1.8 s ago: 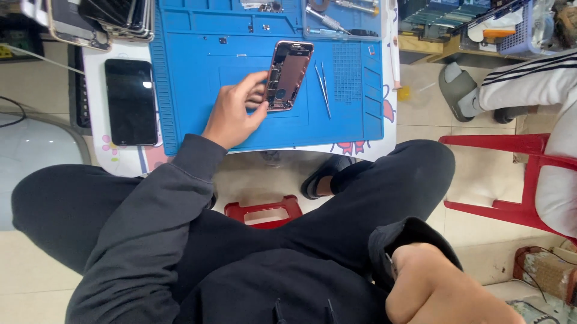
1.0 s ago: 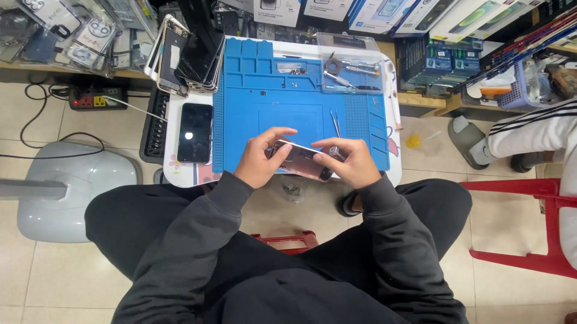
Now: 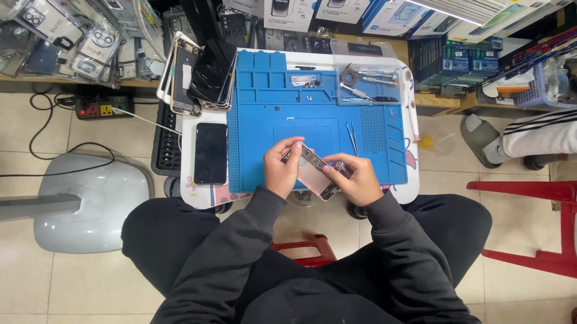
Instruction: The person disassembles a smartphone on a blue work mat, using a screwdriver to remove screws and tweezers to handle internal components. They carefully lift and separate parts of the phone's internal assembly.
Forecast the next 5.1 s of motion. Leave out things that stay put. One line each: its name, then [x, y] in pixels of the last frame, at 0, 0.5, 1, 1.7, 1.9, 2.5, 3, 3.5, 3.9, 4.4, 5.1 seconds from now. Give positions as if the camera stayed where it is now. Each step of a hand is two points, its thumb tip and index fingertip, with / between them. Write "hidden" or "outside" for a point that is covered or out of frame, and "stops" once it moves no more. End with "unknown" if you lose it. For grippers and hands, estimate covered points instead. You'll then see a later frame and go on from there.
opened rose-gold phone housing: [316, 171] [320, 167] [318, 169] [311, 164] [316, 173] [310, 174] [311, 171] [310, 164] [307, 163] [311, 158] [313, 156]
silver precision screwdriver: [339, 167] [352, 164] [351, 164] [343, 151] [343, 154] [339, 157] [337, 150] [338, 145] [361, 121] [391, 75] [372, 84]
left hand: [301, 143]/[306, 137] [304, 141]/[308, 134] [307, 140]/[309, 134] [311, 133]/[314, 129] [318, 145]/[322, 140] [315, 143]/[315, 139] [316, 143]/[316, 138] [318, 142]/[315, 128] [306, 144]/[304, 132] [307, 138]/[309, 131] [307, 137]/[312, 129]
right hand: [325, 169]/[321, 161] [330, 163]/[327, 154] [329, 166]/[327, 156] [325, 163]/[324, 158] [326, 167]/[326, 165] [320, 164]/[321, 165] [321, 161]/[320, 160] [323, 156]/[322, 156] [345, 124]/[343, 127] [396, 76]/[394, 76] [380, 99]/[380, 102]

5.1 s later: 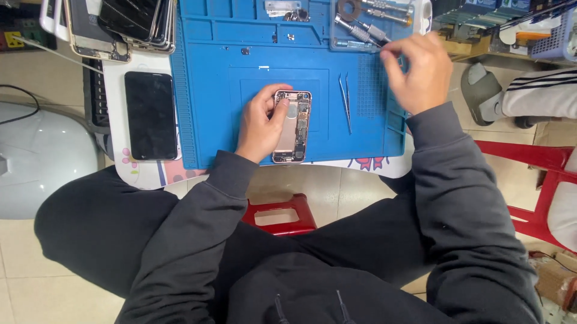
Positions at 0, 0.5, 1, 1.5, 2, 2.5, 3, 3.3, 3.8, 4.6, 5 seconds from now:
opened rose-gold phone housing: [291, 127] [290, 127] [289, 129] [297, 123] [317, 126] [288, 114] [290, 121] stops
small metal SIM tray: [403, 65] [403, 65] [403, 65] [403, 65] [399, 65] [402, 72] [324, 123] [323, 119] [320, 126] [322, 128] [327, 125]
left hand: [284, 100]/[292, 88] [282, 103]/[288, 91] [281, 104]/[276, 90] [298, 108]/[286, 88] [315, 123]/[311, 107] [305, 114]/[294, 84] [304, 123]/[295, 92] [308, 125]/[297, 93] [310, 127]/[299, 96] [303, 125]/[299, 98] [305, 124]/[301, 94]
right hand: [387, 51]/[385, 55] [345, 107]/[355, 108] [347, 109]/[351, 102] [416, 66]/[416, 66] [402, 60]/[402, 64] [419, 70]/[408, 69] [321, 125]/[322, 106] [322, 123]/[320, 117] [320, 129]/[321, 122] [315, 139]/[312, 127] [332, 123]/[323, 128]

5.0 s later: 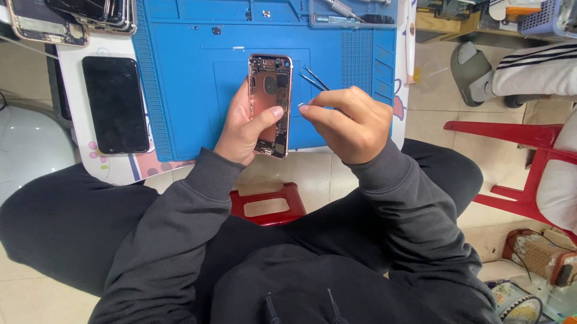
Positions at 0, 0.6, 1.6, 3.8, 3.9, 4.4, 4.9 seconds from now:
opened rose-gold phone housing: [270, 105] [272, 103] [281, 112] [278, 113] [279, 115] [292, 126] [268, 117]
left hand: [284, 108]/[279, 76] [293, 111]/[279, 73] [289, 120]/[285, 82] [287, 114]/[275, 85] [288, 116]/[275, 87] [300, 127]/[289, 104] [266, 109]/[255, 85]
right hand: [312, 106]/[302, 111] [303, 108]/[304, 102] [299, 111]/[297, 101] outside [396, 242]/[403, 201] [468, 153]/[431, 154] [494, 131]/[494, 120]

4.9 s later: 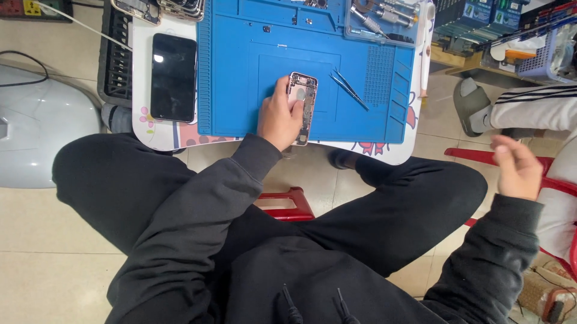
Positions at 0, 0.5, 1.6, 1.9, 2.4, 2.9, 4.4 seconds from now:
opened rose-gold phone housing: [300, 109] [297, 105] [288, 108] stops
metal tweezers: [349, 89] [347, 80] [270, 35] [272, 35] [276, 36] [268, 35] [270, 34]
left hand: [300, 101]/[293, 80] [294, 94]/[285, 65] [283, 87]/[276, 78] [282, 88]/[273, 81] [277, 90]/[275, 75] [276, 88]/[269, 86] [281, 106]/[276, 103]
right hand: [498, 146]/[498, 137] [353, 89]/[358, 81] [274, 40]/[272, 36] [273, 35]/[269, 33] [277, 38]/[274, 34] [268, 34]/[265, 31] [269, 33]/[264, 32]

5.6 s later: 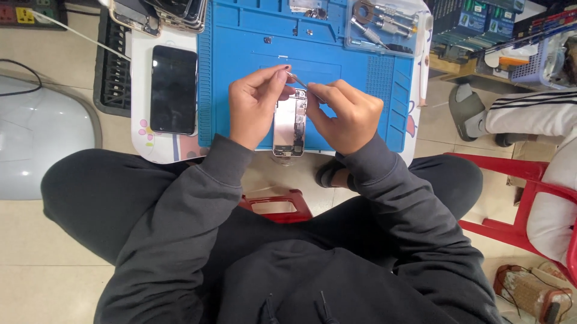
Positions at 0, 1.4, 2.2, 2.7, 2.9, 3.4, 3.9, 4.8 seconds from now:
metal tweezers: [305, 85] [330, 98] [330, 99] [327, 103] [326, 103] [307, 94] [300, 94] [297, 94]
left hand: [285, 75]/[291, 66] [302, 95]/[308, 92] [303, 98]/[308, 95] [301, 97]/[304, 99] [300, 98]/[305, 100] [281, 113]/[274, 100] [292, 127]/[283, 97] [295, 126]/[284, 94]
right hand: [312, 90]/[308, 90] [335, 97]/[330, 100] [336, 97]/[330, 101] [331, 101]/[327, 104] [330, 100]/[327, 105] [310, 94]/[310, 94] [304, 95]/[305, 95] [302, 95]/[303, 95]

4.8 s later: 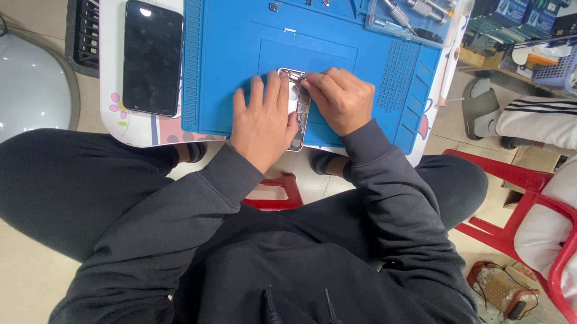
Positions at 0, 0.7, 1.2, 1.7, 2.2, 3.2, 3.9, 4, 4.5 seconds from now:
left hand: [294, 113]/[285, 76] [286, 97]/[277, 67] [287, 96]/[273, 73] stops

